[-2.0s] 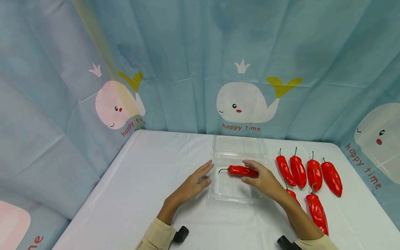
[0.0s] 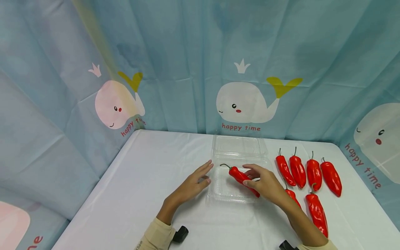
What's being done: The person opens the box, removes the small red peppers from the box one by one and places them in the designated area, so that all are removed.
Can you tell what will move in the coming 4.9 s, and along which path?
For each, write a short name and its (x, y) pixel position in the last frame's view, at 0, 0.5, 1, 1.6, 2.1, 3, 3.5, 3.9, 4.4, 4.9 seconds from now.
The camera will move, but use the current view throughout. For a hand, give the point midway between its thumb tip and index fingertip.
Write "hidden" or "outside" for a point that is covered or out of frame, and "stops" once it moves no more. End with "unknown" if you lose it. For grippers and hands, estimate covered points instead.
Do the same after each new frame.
red chili pepper: (243, 180) (250, 174) (260, 176) (275, 179) (288, 183) (310, 193) (319, 198) (327, 203) (334, 209) hidden
right hand: (240, 176) (248, 168) (260, 168) (277, 173) (289, 178) (313, 185) (325, 190) (333, 194) (341, 203) unknown

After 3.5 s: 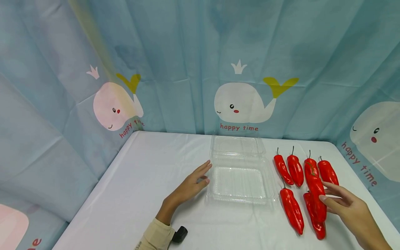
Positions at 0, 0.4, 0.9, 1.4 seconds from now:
red chili pepper: (316, 197) (325, 201) (332, 207) hidden
right hand: (322, 189) (330, 192) (338, 201) unknown

